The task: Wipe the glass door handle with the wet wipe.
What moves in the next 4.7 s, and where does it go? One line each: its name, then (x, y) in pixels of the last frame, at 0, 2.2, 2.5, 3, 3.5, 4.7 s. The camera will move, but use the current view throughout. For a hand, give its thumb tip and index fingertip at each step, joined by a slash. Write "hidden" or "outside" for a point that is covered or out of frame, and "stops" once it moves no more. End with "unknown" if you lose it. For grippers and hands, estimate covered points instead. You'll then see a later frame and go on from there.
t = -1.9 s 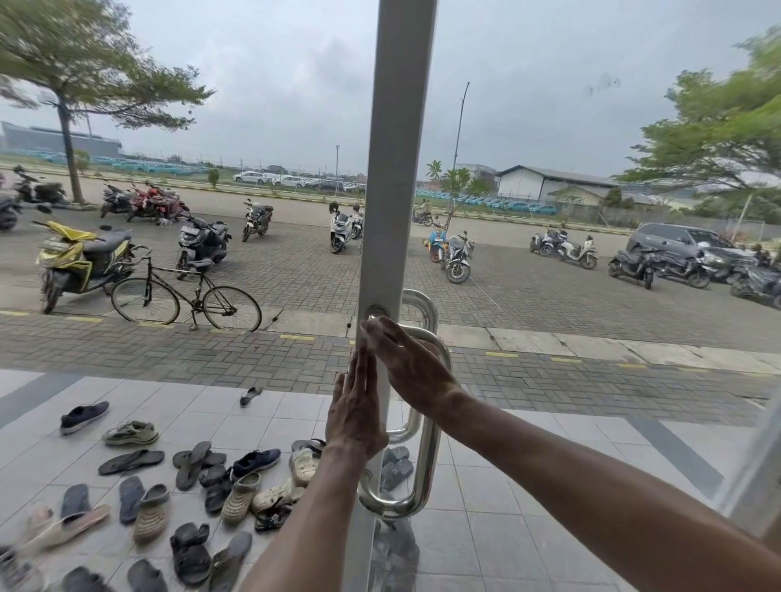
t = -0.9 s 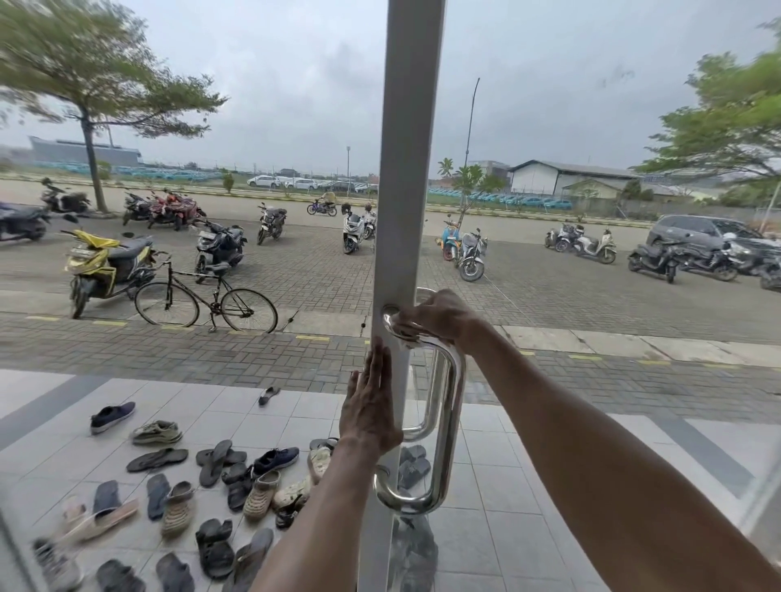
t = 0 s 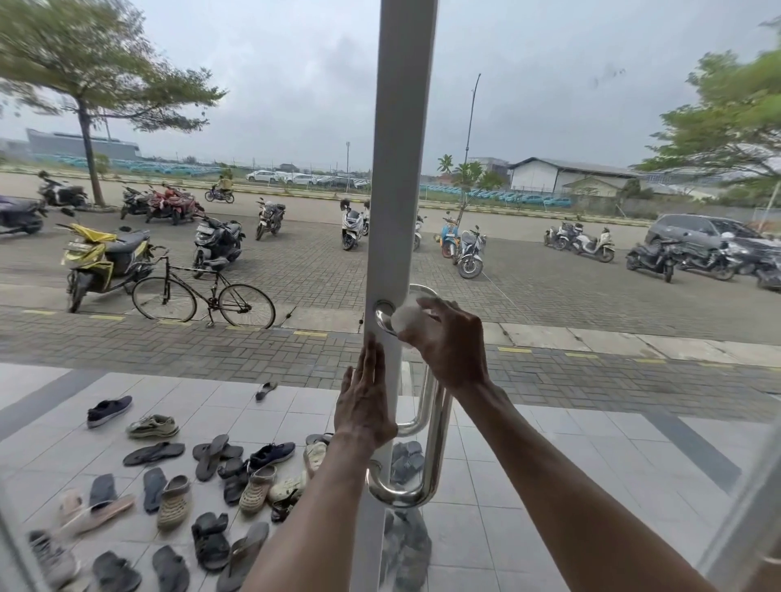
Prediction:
white wet wipe: (410, 322) hidden (388, 310) (382, 305) (385, 309) (445, 384)

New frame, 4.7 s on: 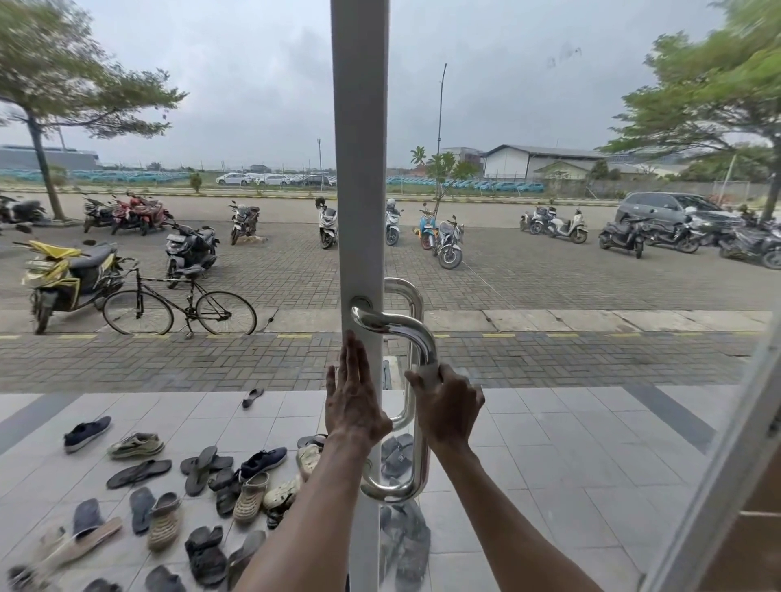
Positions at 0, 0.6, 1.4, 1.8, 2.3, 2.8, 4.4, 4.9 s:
white wet wipe: (427, 375) (427, 414) (432, 400) (427, 426) (429, 376) (424, 396) hidden hidden
right hand: (408, 367)/(427, 374) (401, 413)/(418, 417) (404, 402)/(424, 394) (402, 425)/(425, 429) (423, 375)/(423, 363) (416, 402)/(431, 375) unknown

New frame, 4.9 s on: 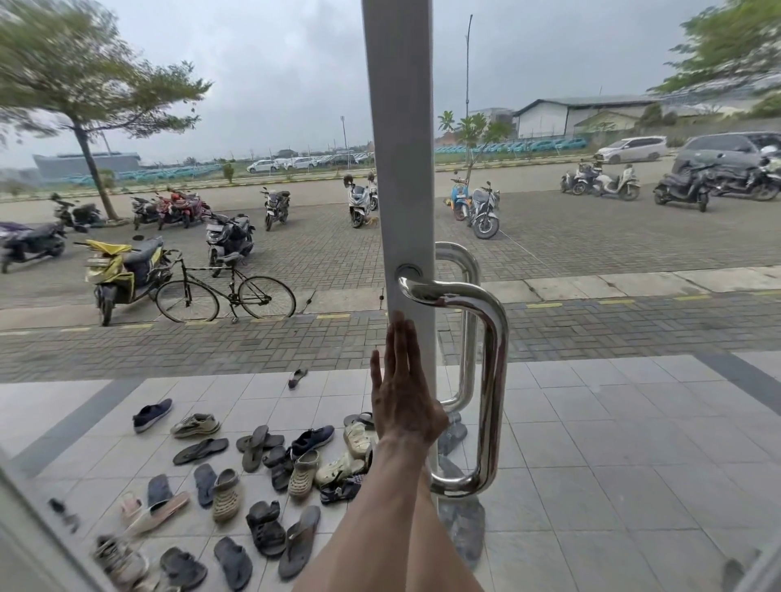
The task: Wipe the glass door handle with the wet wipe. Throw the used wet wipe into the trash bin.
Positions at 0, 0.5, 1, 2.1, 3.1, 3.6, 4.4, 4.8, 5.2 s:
white wet wipe: hidden hidden (492, 477) (499, 381) (467, 295) (424, 290) (361, 242) (280, 401) outside

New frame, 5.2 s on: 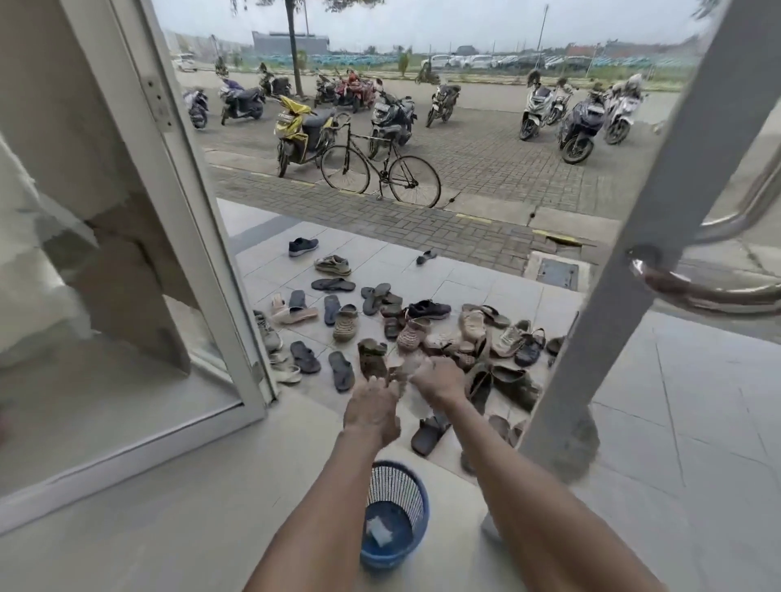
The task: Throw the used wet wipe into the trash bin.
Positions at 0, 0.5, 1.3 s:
white wet wipe: (412, 366) (390, 521) (377, 540)
left hand: (393, 412)/(392, 389) (375, 521)/(376, 516) (371, 514)/(370, 503)
right hand: (418, 379)/(417, 386) (391, 508)/(388, 510) (386, 510)/(384, 496)

